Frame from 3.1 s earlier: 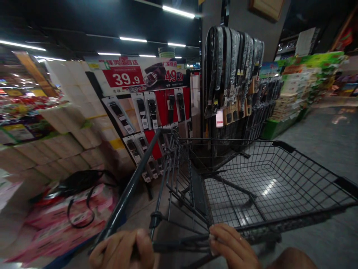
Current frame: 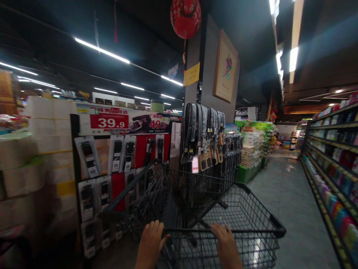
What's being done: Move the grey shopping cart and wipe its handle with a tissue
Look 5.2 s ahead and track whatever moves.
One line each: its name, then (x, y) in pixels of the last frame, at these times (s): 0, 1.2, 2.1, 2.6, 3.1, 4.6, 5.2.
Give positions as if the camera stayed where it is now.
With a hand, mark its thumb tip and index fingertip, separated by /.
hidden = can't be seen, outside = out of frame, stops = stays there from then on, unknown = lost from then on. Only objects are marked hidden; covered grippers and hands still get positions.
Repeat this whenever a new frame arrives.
grey wire shopping cart: (199, 209) (198, 217) (195, 221) (192, 222) (191, 225) (192, 229) (193, 225)
left hand: (163, 232)/(163, 226) (169, 242)/(166, 240) unknown
right hand: (224, 240)/(209, 227) (188, 241)/(182, 237) (169, 262)/(164, 253) (204, 257)/(197, 259) (242, 245)/(237, 249) outside/(143, 259) (158, 262)/(159, 249)

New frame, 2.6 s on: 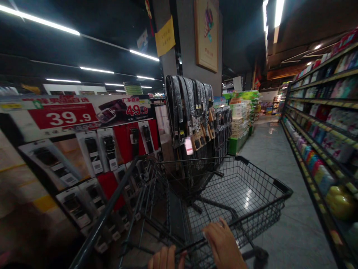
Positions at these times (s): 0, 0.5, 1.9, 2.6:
grey wire shopping cart: (193, 205) (193, 209) (194, 215) (195, 213)
right hand: (211, 235)/(203, 239) (245, 213)/(240, 217) outside/(145, 262) (162, 266)/(160, 252)

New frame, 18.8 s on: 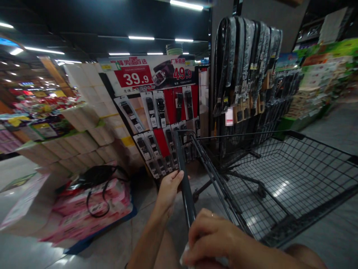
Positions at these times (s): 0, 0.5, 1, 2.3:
grey wire shopping cart: (255, 187) (255, 186) (254, 180) (253, 170)
crumpled white tissue: (186, 256) hidden hidden (196, 152)
left hand: (187, 170)/(187, 176) (188, 171)/(188, 175) (184, 170)/(176, 160) (193, 179)/(197, 185)

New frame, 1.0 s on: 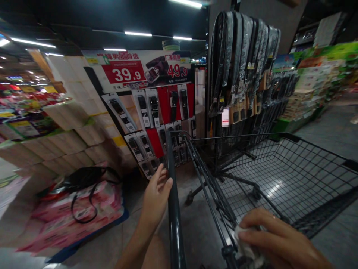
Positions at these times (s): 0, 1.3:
grey wire shopping cart: (249, 191) (248, 178)
left hand: (173, 177)/(165, 165) (183, 187)/(188, 193)

